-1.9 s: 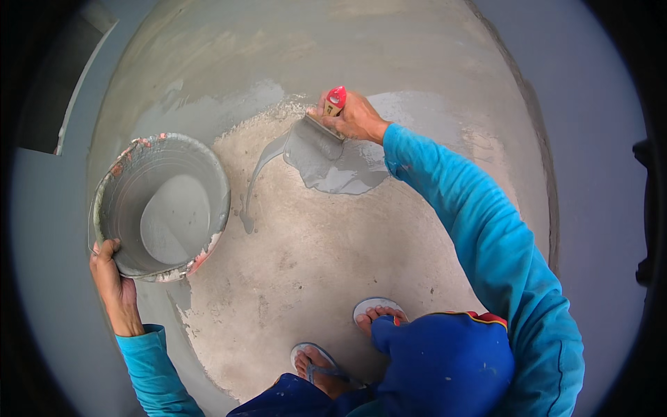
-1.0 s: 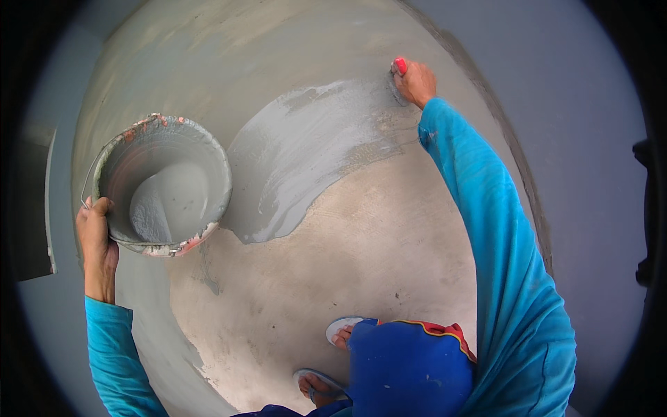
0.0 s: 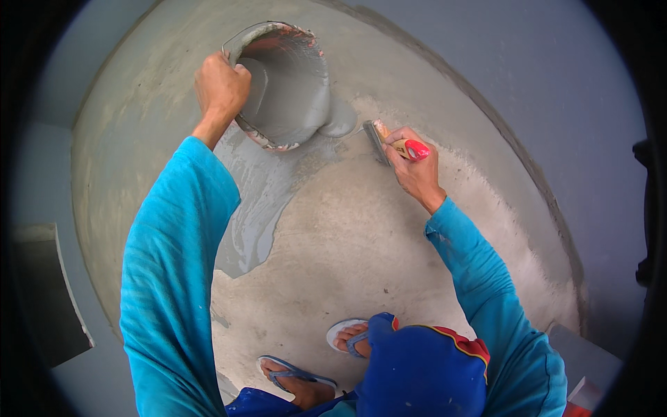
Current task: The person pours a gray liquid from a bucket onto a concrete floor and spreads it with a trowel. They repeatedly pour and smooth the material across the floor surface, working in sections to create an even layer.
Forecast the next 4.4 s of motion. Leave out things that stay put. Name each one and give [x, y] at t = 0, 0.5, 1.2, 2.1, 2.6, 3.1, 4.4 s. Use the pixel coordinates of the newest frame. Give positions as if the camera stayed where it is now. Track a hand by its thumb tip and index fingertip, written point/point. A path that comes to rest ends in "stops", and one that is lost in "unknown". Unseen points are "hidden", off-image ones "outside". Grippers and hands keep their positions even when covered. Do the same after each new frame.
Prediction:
cement-coated red plastic bucket: [276, 87] [163, 206] [150, 311] [158, 324] hidden hidden [144, 307]
wide brush with red-tipped wooden handle: [391, 145] [347, 65] [297, 70] [194, 187] [422, 114] [443, 143] [278, 80]
left hand: [235, 68]/[225, 59] [115, 230]/[113, 221] [134, 343]/[132, 341] [147, 354]/[147, 351] unknown
right hand: [387, 149]/[390, 146] [338, 61]/[343, 60] [286, 63]/[296, 63] [190, 186]/[194, 182] [417, 107]/[419, 104] [442, 134]/[450, 133] [276, 80]/[274, 75]

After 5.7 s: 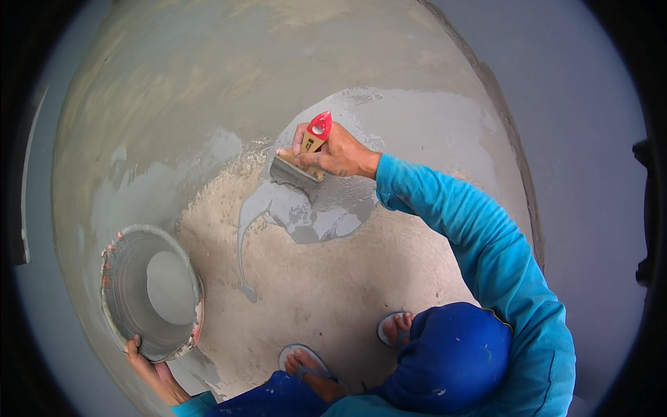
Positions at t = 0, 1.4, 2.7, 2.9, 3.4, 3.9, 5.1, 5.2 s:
cement-coated red plastic bucket: [153, 292] [154, 290] [164, 293] [159, 303] [146, 332] [140, 368] [140, 377] [138, 375]
wide brush with red-tipped wooden handle: [305, 154] [410, 73] [254, 160] [301, 108] [163, 263] [324, 176] [170, 319] [171, 352]
left hand: [133, 337]/[131, 332] [138, 330]/[138, 323] [151, 341]/[149, 330] [148, 346]/[146, 337] [136, 372]/[132, 368] [139, 403]/[136, 398] stops
right hand: [301, 162]/[303, 154] [406, 67]/[406, 68] [252, 171]/[254, 165] [290, 101]/[296, 101] [168, 268]/[169, 264] [311, 168]/[318, 166] [176, 323]/[160, 320] [181, 356]/[169, 356]

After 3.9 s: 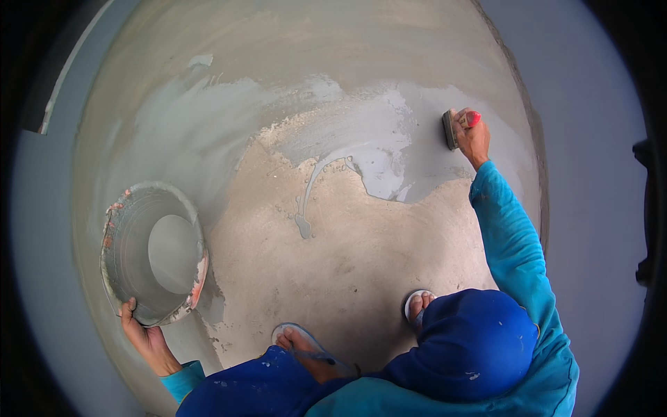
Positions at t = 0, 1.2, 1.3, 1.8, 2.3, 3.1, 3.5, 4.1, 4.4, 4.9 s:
cement-coated red plastic bucket: [155, 253] [143, 270] [142, 266] [149, 267] [141, 276] [164, 250] [163, 244] [160, 247] [153, 250] [152, 252]
wide brush with red-tipped wooden handle: [460, 126] [255, 193] [226, 237] [480, 161] [395, 198] [540, 167] [397, 88] [503, 104] [391, 63] [467, 79]
left hand: [131, 298]/[128, 292] [123, 309]/[120, 302] [121, 305]/[118, 297] [124, 309]/[124, 305] [120, 323]/[121, 314] [134, 289]/[135, 282] [130, 286]/[133, 276] [126, 303]/[125, 290] [118, 301]/[116, 294] [119, 302]/[116, 293]
right hand: [453, 117]/[458, 118] [257, 203]/[236, 192] [236, 247]/[220, 242] [477, 158]/[482, 155] [386, 195]/[392, 194] [540, 156]/[542, 158] [397, 90]/[399, 86] [501, 96]/[503, 97] [393, 65]/[394, 59] [466, 68]/[473, 72]

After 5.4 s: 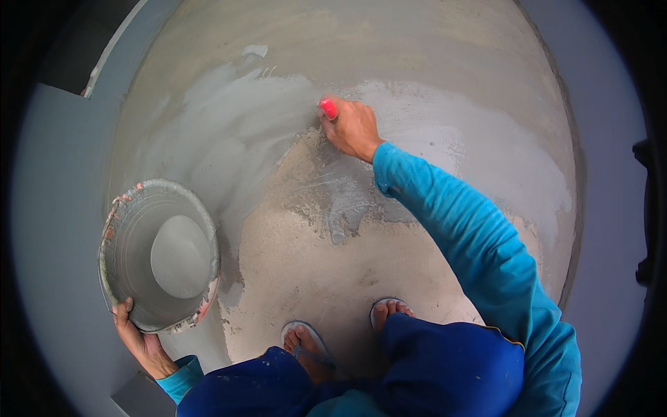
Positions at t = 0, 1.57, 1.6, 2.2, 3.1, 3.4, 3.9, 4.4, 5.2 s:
cement-coated red plastic bucket: [159, 255] [262, 122] [255, 125] [180, 254] [168, 245] [170, 245] [168, 245] [170, 252] [149, 300]
wide brush with red-tipped wooden handle: [329, 117] [427, 148] [421, 149] [358, 79] [333, 82] [331, 94] [342, 118] [486, 135] [299, 114]
left hand: [127, 299]/[122, 288] [198, 127]/[187, 115] [189, 133]/[176, 120] [137, 289]/[130, 273] [126, 279]/[121, 264] [130, 281]/[125, 268] [128, 280]/[122, 266] [128, 286]/[124, 272] [122, 341]/[115, 331]
right hand: [324, 114]/[326, 113] [422, 146]/[427, 142] [416, 148]/[422, 145] [359, 78]/[349, 73] [332, 85]/[326, 75] [325, 82]/[334, 85] [342, 120]/[338, 110] [483, 121]/[487, 122] [297, 109]/[289, 103]

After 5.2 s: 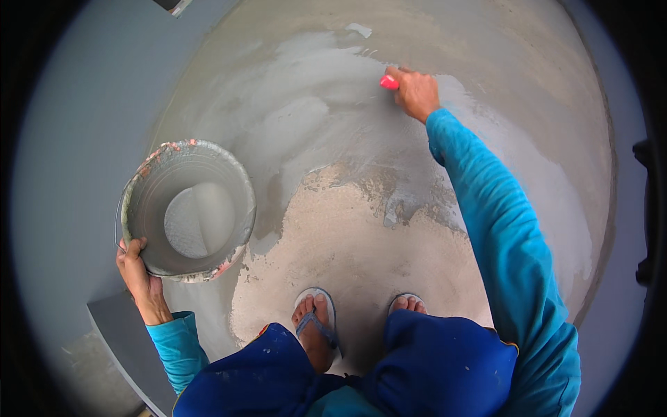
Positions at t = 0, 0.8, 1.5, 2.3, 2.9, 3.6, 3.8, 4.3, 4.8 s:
cement-coated red plastic bucket: [189, 210] [158, 234] [136, 249] [134, 269] [131, 281] [140, 281] [140, 279] [142, 278] [141, 258]
wide brush with red-tipped wooden handle: [397, 88] [306, 76] [221, 94] [170, 177] [148, 264] [183, 242] [176, 314] [209, 164] [196, 192]
left hand: [140, 241]/[136, 230] [127, 263]/[123, 256] [116, 274]/[115, 269] [118, 293]/[116, 289] [122, 306]/[121, 304] [127, 307]/[126, 304] [126, 305]/[124, 302] [125, 302]/[124, 298] [121, 284]/[120, 280]
right hand: [397, 83]/[391, 76] [300, 77]/[297, 72] [211, 95]/[217, 89] [163, 180]/[169, 176] [150, 262]/[147, 263] [185, 245]/[178, 241] [177, 315]/[173, 313] [205, 166]/[205, 164] [191, 193]/[194, 190]

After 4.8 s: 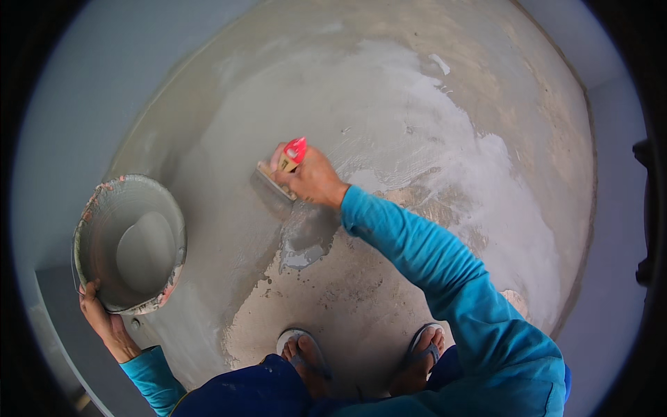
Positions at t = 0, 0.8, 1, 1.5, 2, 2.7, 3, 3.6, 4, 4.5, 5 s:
cement-coated red plastic bucket: [130, 245] [135, 221] [137, 224] [142, 212] [150, 201] [163, 206] [160, 208] [133, 250] [115, 276] [104, 304] [98, 305]
wide brush with red-tipped wooden handle: [282, 175] [320, 42] [427, 57] [399, 41] [503, 87] [516, 128] [515, 149] [454, 139] [299, 138] [227, 146] [168, 366]
left hand: [93, 282]/[92, 274] [95, 256]/[95, 249] [97, 255]/[99, 247] [96, 244]/[98, 234] [100, 225]/[102, 216] [105, 231]/[108, 223] [101, 244]/[103, 231] [90, 290]/[88, 279] [85, 315]/[83, 306] [86, 337]/[83, 332] [82, 338]/[79, 334]
right hand: [272, 174]/[277, 171] [322, 35]/[327, 36] [428, 48]/[431, 50] [400, 42]/[399, 37] [501, 81]/[503, 78] [518, 123]/[522, 124] [518, 148]/[519, 142] [447, 126]/[452, 129] [305, 143]/[296, 132] [215, 140]/[221, 136] [163, 367]/[163, 366]

